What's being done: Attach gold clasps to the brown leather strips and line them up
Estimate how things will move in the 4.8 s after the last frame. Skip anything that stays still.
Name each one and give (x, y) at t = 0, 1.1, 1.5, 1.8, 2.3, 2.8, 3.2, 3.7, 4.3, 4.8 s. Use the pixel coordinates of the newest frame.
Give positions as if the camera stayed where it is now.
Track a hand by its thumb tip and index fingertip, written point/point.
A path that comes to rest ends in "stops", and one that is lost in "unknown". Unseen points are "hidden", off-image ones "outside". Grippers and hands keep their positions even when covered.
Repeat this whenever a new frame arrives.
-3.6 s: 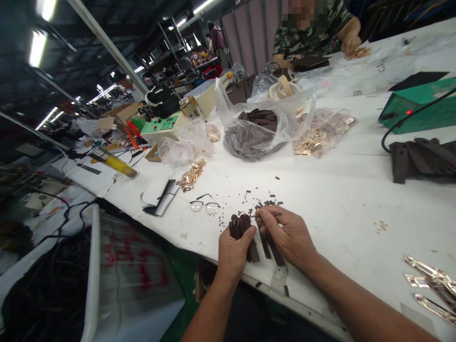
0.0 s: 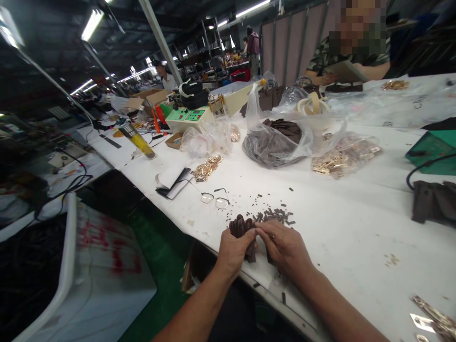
thin metal pick tool: hidden (275, 219) (273, 221) (272, 228) (274, 229) (275, 229) (273, 229) (273, 227) stops
left hand: (257, 228)/(257, 235) (256, 225)/(255, 226) (259, 227)/(257, 229) (256, 226)/(256, 229) (257, 226)/(254, 226) (257, 227)/(253, 224) (256, 227)/(258, 241) (254, 225)/(255, 228) (257, 225)/(257, 223) (257, 224)/(256, 219)
right hand: (261, 232)/(252, 225) (274, 218)/(266, 214) (269, 219)/(262, 219) (264, 226)/(259, 231) (264, 225)/(264, 233) (266, 226)/(260, 226) (263, 227)/(258, 223) (266, 224)/(259, 216) (272, 220)/(264, 228) (268, 225)/(257, 227)

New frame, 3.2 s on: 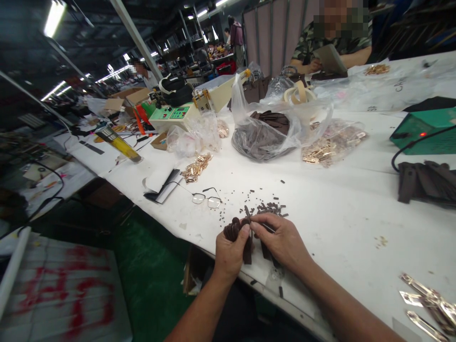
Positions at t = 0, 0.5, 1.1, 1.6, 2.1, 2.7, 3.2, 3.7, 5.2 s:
thin metal pick tool: (265, 226) (265, 224) (264, 223) (263, 223) (261, 224) (266, 213) (265, 226) (265, 229) (276, 211)
left hand: (248, 226)/(251, 240) (246, 224)/(247, 226) (249, 224)/(250, 221) (249, 222)/(248, 217) (253, 225)/(253, 223) (249, 224)/(247, 220) (248, 226)/(248, 232) (249, 230)/(249, 235) (257, 227)/(255, 237)
right hand: (255, 225)/(250, 222) (258, 222)/(250, 214) (263, 218)/(256, 226) (259, 223)/(249, 226) (255, 224)/(246, 226) (266, 214)/(258, 211) (257, 226)/(249, 231) (257, 231)/(257, 241) (270, 212)/(265, 204)

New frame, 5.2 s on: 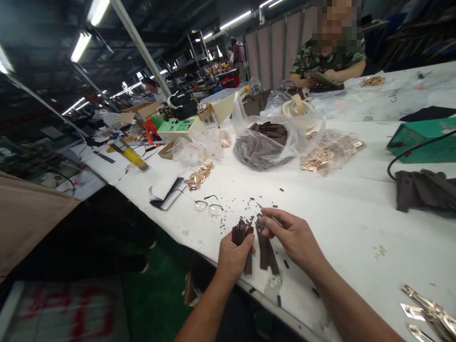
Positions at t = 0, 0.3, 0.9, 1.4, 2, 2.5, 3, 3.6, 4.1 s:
thin metal pick tool: (273, 219) (253, 227) (256, 229) (264, 225) (264, 223) (260, 228) (257, 231) (256, 232) (269, 218)
left hand: (255, 234)/(253, 243) (248, 230)/(247, 230) (251, 233)/(248, 225) (252, 230)/(250, 236) (251, 228)/(250, 231) (252, 228)/(249, 228) (253, 232)/(251, 228) (254, 231)/(253, 240) (253, 230)/(247, 231)
right hand: (267, 219)/(262, 211) (258, 227)/(252, 227) (256, 231)/(247, 229) (265, 225)/(257, 222) (262, 224)/(256, 226) (258, 229)/(250, 231) (255, 233)/(245, 232) (254, 237)/(248, 238) (273, 216)/(266, 219)

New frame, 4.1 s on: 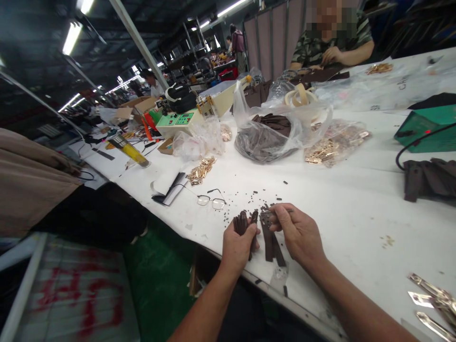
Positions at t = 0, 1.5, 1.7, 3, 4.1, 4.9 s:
thin metal pick tool: (274, 210) (265, 218) (265, 218) (258, 222) (265, 214) (272, 205)
single brown leather strip: hidden hidden hidden hidden (251, 220) (256, 230)
left hand: (257, 223)/(251, 224) (255, 223)/(254, 215) (255, 224)/(253, 213) (257, 223)/(257, 220) (251, 223)/(251, 223) (255, 224)/(253, 223)
right hand: (278, 208)/(270, 211) (263, 220)/(255, 222) (264, 218)/(256, 218) (258, 224)/(250, 227) (270, 208)/(262, 215) (287, 198)/(278, 202)

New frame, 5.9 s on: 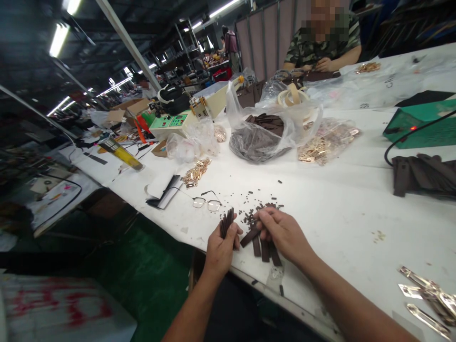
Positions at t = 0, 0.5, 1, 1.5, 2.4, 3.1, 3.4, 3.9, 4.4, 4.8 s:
bundle of brown leather strips: (228, 226) (230, 225) (233, 226) (234, 227) (236, 228) (235, 231) (237, 231) (233, 228) (234, 229) (238, 229)
thin metal pick tool: (262, 212) (263, 215) (259, 213) (257, 216) (256, 220) (251, 225) (262, 216) stops
single brown leather strip: (252, 235) (257, 242) stops
left hand: (236, 224)/(236, 216) (236, 221)/(242, 229) (245, 225)/(248, 235) (246, 229)/(248, 237) (248, 227)/(249, 234) (247, 228)/(247, 244) (246, 228)/(247, 237) (244, 227)/(248, 236) (246, 229)/(245, 223) (246, 225)/(249, 232)
right hand: (262, 211)/(257, 222) (261, 216)/(264, 230) (263, 211)/(256, 215) (258, 217)/(252, 223) (257, 220)/(253, 227) (251, 228)/(243, 229) (262, 219)/(255, 218) (262, 212)/(256, 219) (270, 204)/(262, 209) (269, 205)/(261, 210)

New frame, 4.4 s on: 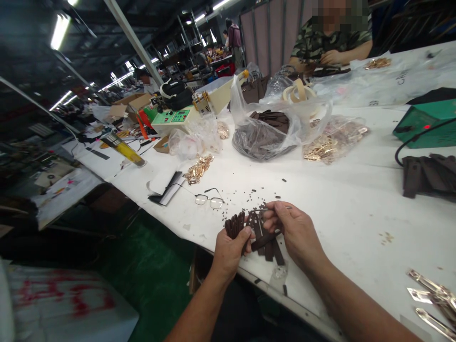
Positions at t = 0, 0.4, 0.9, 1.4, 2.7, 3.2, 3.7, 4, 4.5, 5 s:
thin metal pick tool: (264, 210) (264, 212) (264, 214) (259, 219) (258, 222) (256, 224) (257, 223) (254, 222) (258, 222) (271, 209)
left hand: (250, 228)/(248, 221) (250, 223)/(253, 231) (251, 223)/(252, 236) (252, 226)/(252, 239) (249, 224)/(251, 232) (249, 223)/(249, 236) (252, 227)/(252, 242) (249, 224)/(247, 229) (251, 229)/(249, 243) (248, 220)/(249, 229)
right hand: (275, 203)/(266, 207) (275, 204)/(265, 209) (269, 211)/(262, 216) (261, 219)/(252, 220) (258, 223)/(252, 226) (256, 227)/(249, 230) (256, 225)/(247, 226) (256, 227)/(246, 225) (256, 225)/(250, 230) (276, 209)/(265, 212)

